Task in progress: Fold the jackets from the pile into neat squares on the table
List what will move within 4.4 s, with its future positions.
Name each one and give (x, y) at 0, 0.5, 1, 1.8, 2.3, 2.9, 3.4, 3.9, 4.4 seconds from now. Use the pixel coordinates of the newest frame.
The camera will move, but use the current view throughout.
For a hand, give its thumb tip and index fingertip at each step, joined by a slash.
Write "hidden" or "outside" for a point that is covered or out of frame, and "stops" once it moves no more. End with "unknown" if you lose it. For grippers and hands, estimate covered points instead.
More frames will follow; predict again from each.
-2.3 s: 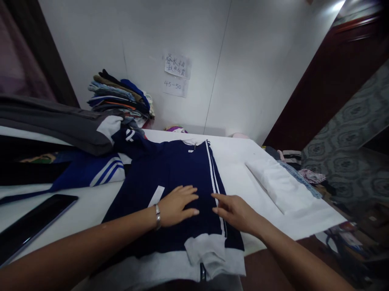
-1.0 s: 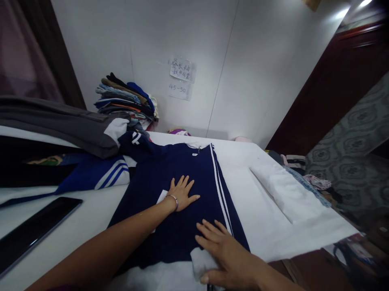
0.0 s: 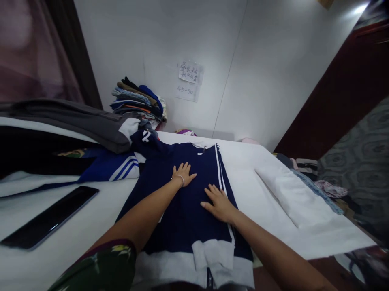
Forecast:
navy jacket with white stripes: (187, 205) (190, 204) (183, 201) (189, 206) (189, 204) (182, 202) (178, 209) (185, 210) (185, 214)
right hand: (202, 202)/(205, 188) (206, 184)/(211, 175) (206, 184)/(211, 175) unknown

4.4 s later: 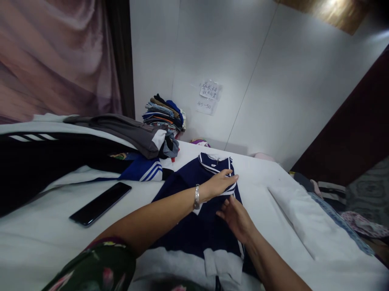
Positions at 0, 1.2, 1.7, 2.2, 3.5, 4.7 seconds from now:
navy jacket with white stripes: (202, 218) (218, 214) (220, 215) (219, 214) (218, 221) (185, 209)
left hand: (240, 178)/(236, 174) (215, 205)/(215, 196) (222, 206)/(223, 198) (221, 199)/(221, 196) (209, 188)/(206, 188) (159, 194)/(162, 190)

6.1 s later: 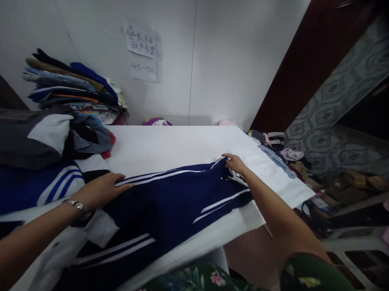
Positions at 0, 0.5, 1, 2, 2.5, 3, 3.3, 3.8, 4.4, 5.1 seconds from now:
navy jacket with white stripes: (167, 206) (163, 209) (156, 217) (161, 212) (160, 209) (164, 208) stops
right hand: (229, 162)/(223, 156) (230, 165)/(224, 162) (227, 163)/(228, 163) (224, 164)/(222, 160) (230, 160)/(229, 153) (229, 161)/(227, 160) (228, 162)/(224, 157) (218, 165)/(217, 165) (220, 164)/(220, 165) (216, 167)/(219, 161)

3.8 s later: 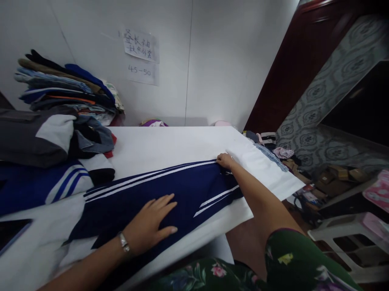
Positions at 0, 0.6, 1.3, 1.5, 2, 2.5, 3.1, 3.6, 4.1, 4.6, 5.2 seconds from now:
navy jacket with white stripes: (169, 202) (169, 202) (169, 204) (170, 204) (172, 204) (172, 203) (182, 201) (178, 208) (184, 209) (182, 207) (180, 210)
left hand: (170, 225)/(174, 205) (172, 228)/(176, 213) (158, 199)/(154, 184) (158, 199)/(154, 184) (158, 198)/(154, 184) (158, 198)/(154, 185) (161, 199)/(157, 186) (61, 226)/(59, 231) (95, 238)/(78, 252) (70, 247)/(48, 266) (64, 226)/(58, 208)
right hand: (217, 162)/(217, 163) (220, 161)/(219, 162) (216, 163)/(218, 159) (217, 164)/(219, 159) (235, 164)/(235, 162) (217, 164)/(217, 164) (202, 173)/(202, 165) (189, 191)/(188, 182) (156, 234)/(150, 213) (170, 218)/(157, 218) (159, 250)/(150, 228)

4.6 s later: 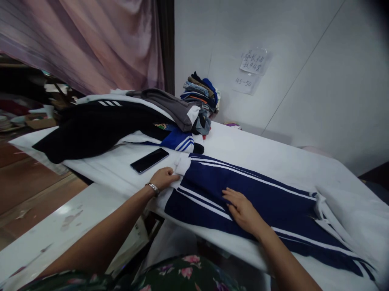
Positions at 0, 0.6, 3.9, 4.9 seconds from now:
navy jacket with white stripes: (246, 204) (244, 204) (231, 194) (233, 195)
left hand: (180, 175)/(172, 177) (185, 162)/(185, 151) (189, 163)/(181, 149) (205, 191)/(203, 191)
right hand: (231, 204)/(221, 196) (217, 220)/(215, 199) (259, 232)/(258, 209) (255, 217)/(248, 211)

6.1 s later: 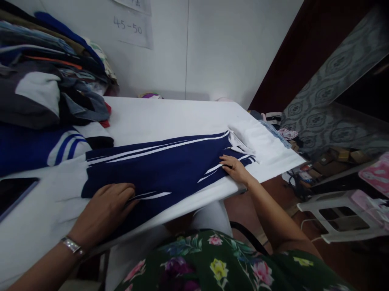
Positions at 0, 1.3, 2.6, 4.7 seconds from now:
navy jacket with white stripes: (167, 174) (169, 176) (170, 176) (178, 171)
left hand: (139, 200)/(133, 202) (121, 161)/(120, 157) (120, 153)/(115, 158) unknown
right hand: (223, 167)/(217, 164) (198, 142)/(195, 141) (198, 140)/(197, 142) (232, 135)/(233, 130)

